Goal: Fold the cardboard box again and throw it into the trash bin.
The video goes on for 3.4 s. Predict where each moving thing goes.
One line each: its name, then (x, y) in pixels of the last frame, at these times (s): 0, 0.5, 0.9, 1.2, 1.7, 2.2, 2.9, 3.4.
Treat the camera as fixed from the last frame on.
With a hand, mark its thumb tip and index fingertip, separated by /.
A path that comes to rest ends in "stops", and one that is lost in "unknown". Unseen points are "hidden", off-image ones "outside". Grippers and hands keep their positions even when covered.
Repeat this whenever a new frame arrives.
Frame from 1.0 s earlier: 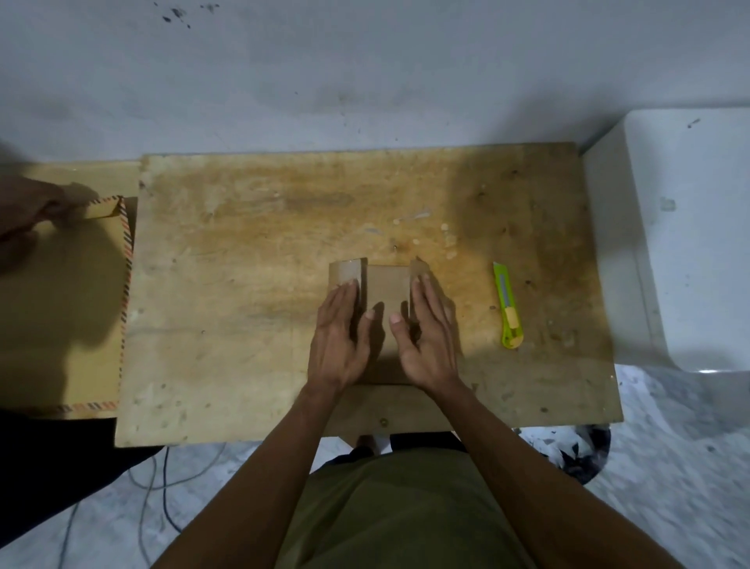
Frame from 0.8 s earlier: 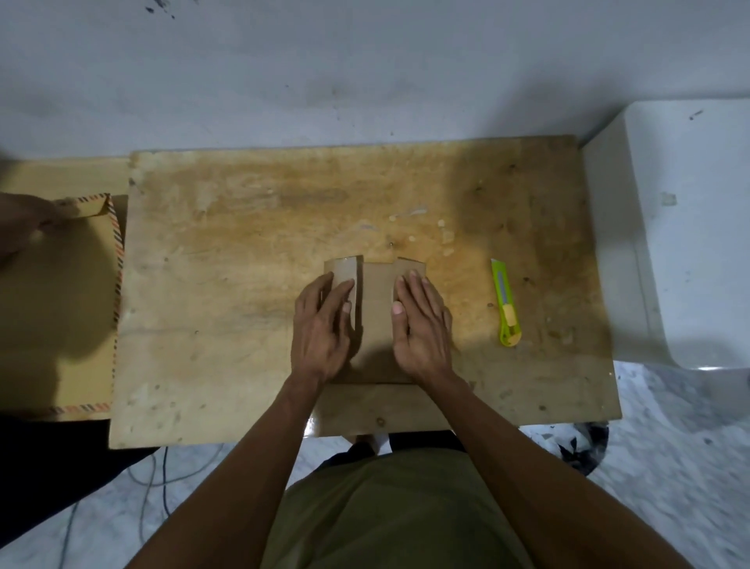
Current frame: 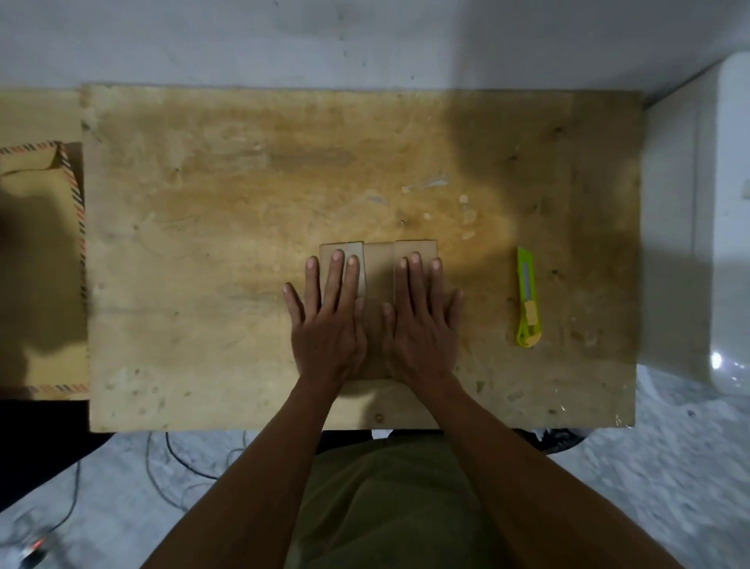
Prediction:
folded brown cardboard box: (376, 311) (377, 309) (378, 310) (381, 309) (399, 334) (592, 473) (602, 448) (556, 412)
left hand: (355, 300)/(344, 261) (355, 298)/(345, 258) (359, 298)/(315, 283) (365, 291)/(318, 276) (375, 301)/(348, 271) (603, 459)/(594, 397) (603, 434)/(587, 429) (566, 399)/(550, 384)
right hand: (392, 304)/(411, 265) (390, 303)/(410, 263) (402, 299)/(442, 273) (398, 296)/(448, 271) (431, 334)/(471, 292) (620, 504)/(667, 487) (625, 461)/(611, 456) (580, 420)/(573, 419)

